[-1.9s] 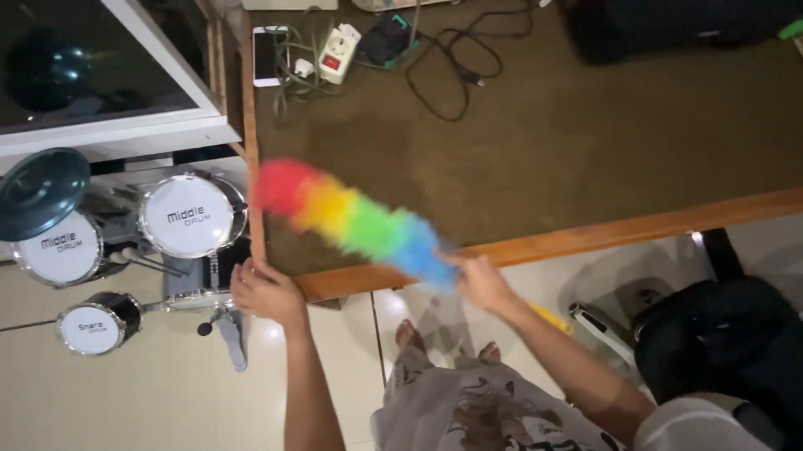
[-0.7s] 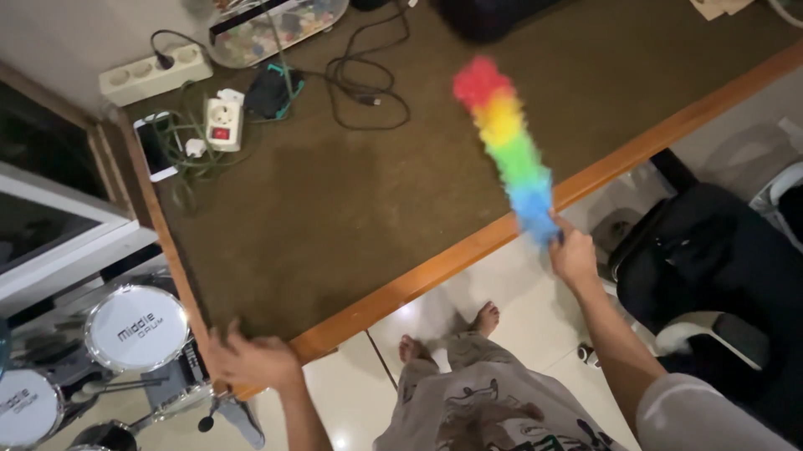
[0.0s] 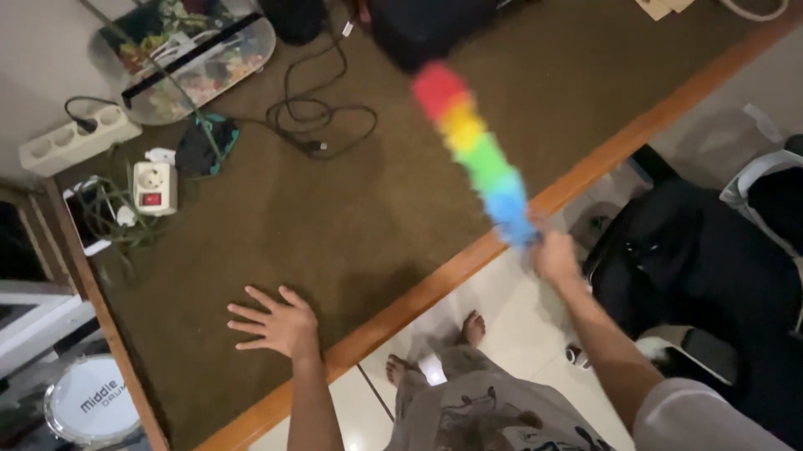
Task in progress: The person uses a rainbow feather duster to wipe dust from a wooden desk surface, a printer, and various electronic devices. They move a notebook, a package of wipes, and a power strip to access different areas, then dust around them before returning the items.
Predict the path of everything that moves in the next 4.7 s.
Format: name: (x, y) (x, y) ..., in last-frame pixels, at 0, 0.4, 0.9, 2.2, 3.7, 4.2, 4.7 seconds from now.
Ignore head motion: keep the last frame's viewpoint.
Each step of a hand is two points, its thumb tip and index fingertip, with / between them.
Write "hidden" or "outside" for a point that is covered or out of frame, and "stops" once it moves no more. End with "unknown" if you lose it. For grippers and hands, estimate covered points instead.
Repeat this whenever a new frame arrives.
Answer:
rainbow feather duster: (484, 163) (425, 166) (578, 112) (649, 132) (719, 77) (615, 59) (781, 71)
left hand: (281, 287)/(248, 290) (344, 248)/(313, 239) (382, 224)/(354, 212) (464, 173)/(455, 152) (528, 119)/(515, 110) stops
right hand: (537, 246)/(535, 250) (481, 227)/(470, 212) (587, 199)/(584, 187) (646, 215)/(649, 202) (711, 158)/(717, 134) (652, 133)/(642, 106) (757, 149)/(766, 122)

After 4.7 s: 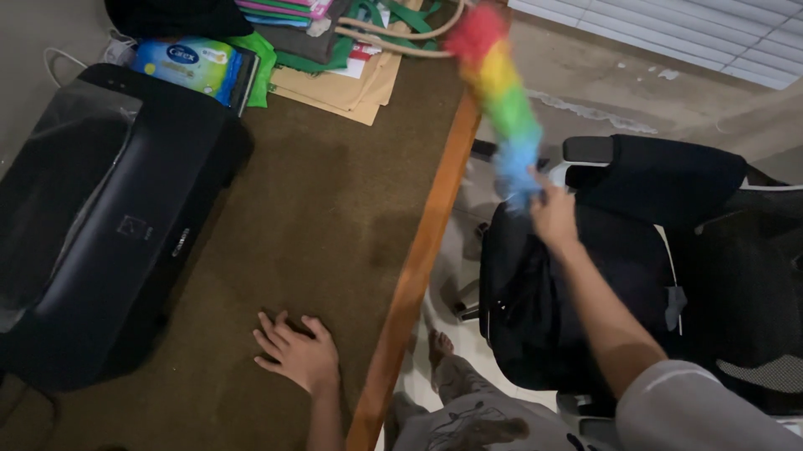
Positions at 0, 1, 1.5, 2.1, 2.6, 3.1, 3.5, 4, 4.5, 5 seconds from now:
rainbow feather duster: (511, 115) (470, 138) (417, 188) (304, 397) (259, 419) outside (192, 419) outside outside outside
left hand: (303, 321)/(283, 316) (307, 322)/(287, 318) (300, 366)/(286, 360) outside outside outside outside outside outside outside
right hand: (537, 198)/(529, 168) (534, 202)/(520, 180) (461, 270)/(455, 260) (414, 450)/(377, 436) outside outside (289, 440)/(276, 432) outside outside outside

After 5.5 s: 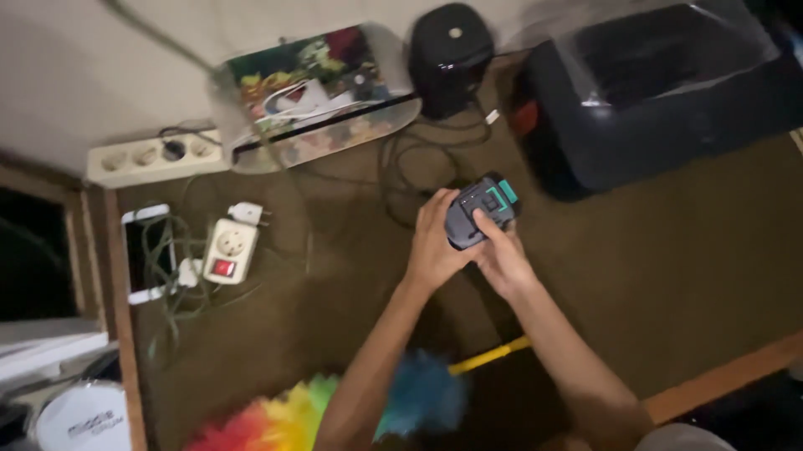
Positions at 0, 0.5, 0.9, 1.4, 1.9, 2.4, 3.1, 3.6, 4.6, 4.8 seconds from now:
black and teal battery pack: (481, 210) (503, 194) (499, 163) (485, 159) (457, 157) (461, 182) (487, 201) (462, 187) (469, 200) (469, 200)
black power cord with plug: (188, 130) (188, 130) (188, 130) (188, 130) (188, 130) (188, 130) (188, 130) (188, 130) (202, 135) (206, 141)
black USB cable with white tag: (420, 165) (422, 174) (406, 150) (405, 133) (398, 204) (398, 204) (385, 156) (397, 169) stops
left hand: (484, 243)/(455, 193) (433, 171)/(419, 154) (407, 142)/(399, 136) (422, 127)/(433, 108) (388, 142)/(350, 133) (327, 105)/(278, 141) (370, 197)/(367, 176) (470, 223)/(489, 214) (284, 181)/(257, 174) (268, 166)/(256, 166)
right hand: (478, 207)/(488, 199) (510, 194)/(523, 177) (477, 192)/(506, 154) (474, 192)/(495, 150) (452, 187)/(468, 141) (463, 215)/(473, 172) (497, 231)/(501, 185) (447, 201)/(470, 132) (358, 188)/(347, 180) (283, 171)/(278, 168)

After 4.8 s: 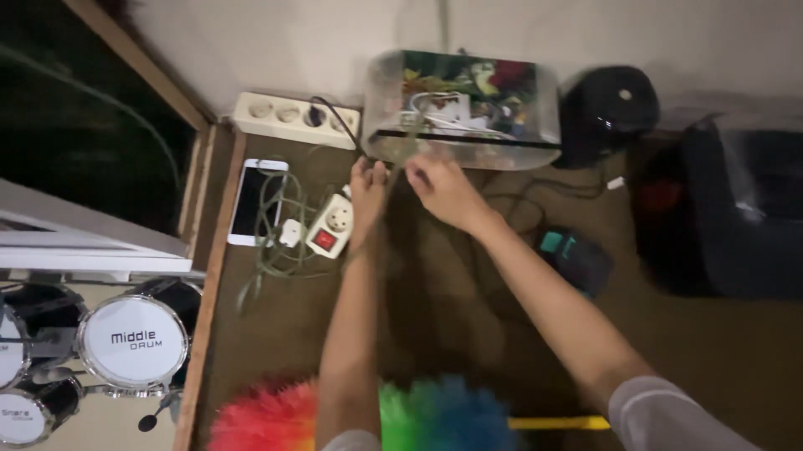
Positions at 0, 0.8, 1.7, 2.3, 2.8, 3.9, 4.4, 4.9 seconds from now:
black power cord with plug: (341, 121) (294, 107) (374, 43) outside outside outside outside outside
left hand: (378, 161)/(363, 156) (335, 128)/(312, 119) (379, 156)/(374, 142) (514, 203)/(527, 189) outside outside (756, 172)/(768, 154) (532, 221)/(488, 192)
right hand: (407, 174)/(402, 170) (321, 103)/(333, 112) (434, 59)/(418, 64) outside outside outside outside (793, 230)/outside

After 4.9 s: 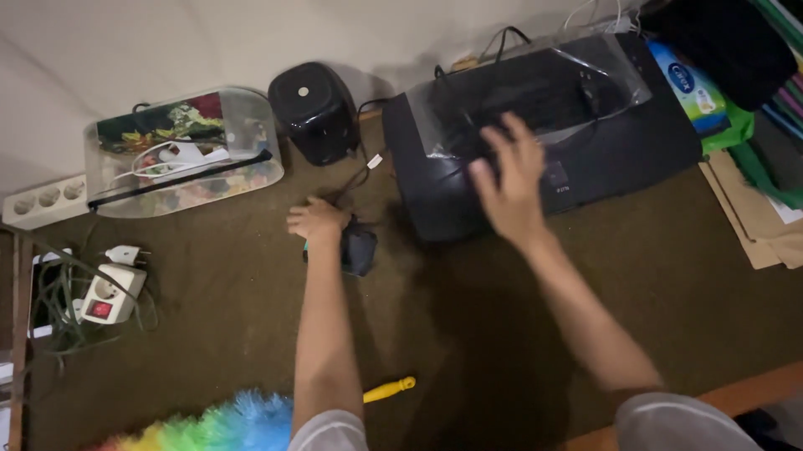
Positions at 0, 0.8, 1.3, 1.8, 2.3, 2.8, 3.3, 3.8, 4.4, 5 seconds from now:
rainbow feather duster: (208, 433) (208, 433) (208, 433) (208, 433) (208, 433) (208, 433) (208, 433) (208, 433) (208, 433) (231, 411)
black and teal battery pack: (351, 248) (351, 248) (351, 248) (341, 249) (324, 254) (207, 254) (175, 237) (108, 241) (103, 214) (103, 214)
white extension socket with red switch and green cord: (112, 293) (112, 293) (112, 293) (112, 293) (112, 293) (108, 284) (160, 300) (128, 321) (175, 255) (124, 258)
black USB cable with white tag: (341, 194) (396, 106) (375, 144) (376, 153) (357, 191) stops
left hand: (354, 213)/(308, 200) (433, 85)/(432, 84) (489, 147)/(499, 113) (483, 157)/(498, 149) (253, 310)/(256, 294) (112, 284)/(76, 274) (166, 316)/(159, 287) (140, 344)/(118, 310) (183, 279)/(161, 245) (146, 286)/(148, 275)
right hand: (478, 161)/(484, 133) (471, 187)/(474, 162) (519, 189)/(518, 164) (383, 276)/(378, 250) (338, 282)/(322, 246) (228, 280)/(207, 243) (198, 264)/(179, 225) (145, 253)/(105, 234) (222, 252)/(191, 234) (352, 392)/(333, 378)

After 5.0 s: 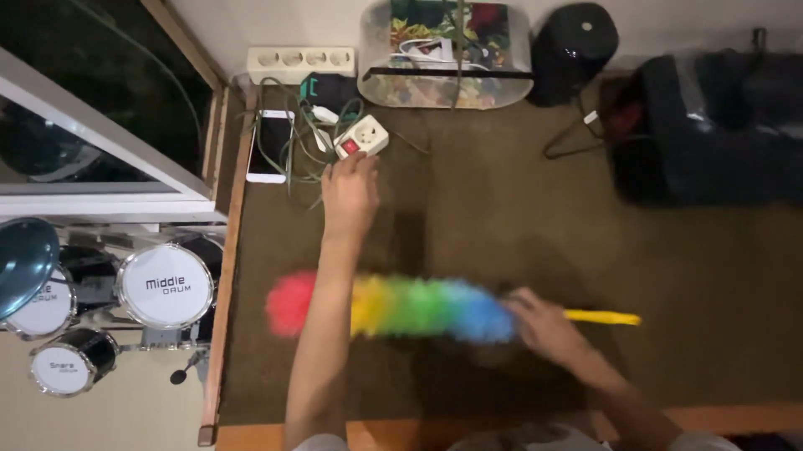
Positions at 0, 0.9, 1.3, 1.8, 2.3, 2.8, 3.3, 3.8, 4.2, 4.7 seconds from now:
rainbow feather duster: (419, 307) (451, 376) (601, 294) (547, 313) (423, 443) (431, 294) (482, 348) outside outside outside
white extension socket with red switch and green cord: (360, 139) (372, 153) (372, 153) (372, 153) (372, 153) (372, 153) (372, 153) hidden hidden hidden
left hand: (375, 170)/(376, 161) (444, 294)/(449, 280) (470, 376)/(470, 361) (465, 415)/(468, 402) outside outside (512, 379)/(522, 375) (673, 395)/(688, 392) (744, 400)/(756, 398) (752, 407)/(764, 405)
right hand: (519, 324)/(503, 307) (549, 387)/(528, 373) (631, 376)/(622, 355) (622, 374)/(609, 351) outside (462, 366)/(453, 350) (550, 425)/(537, 414) outside outside/(778, 437) outside

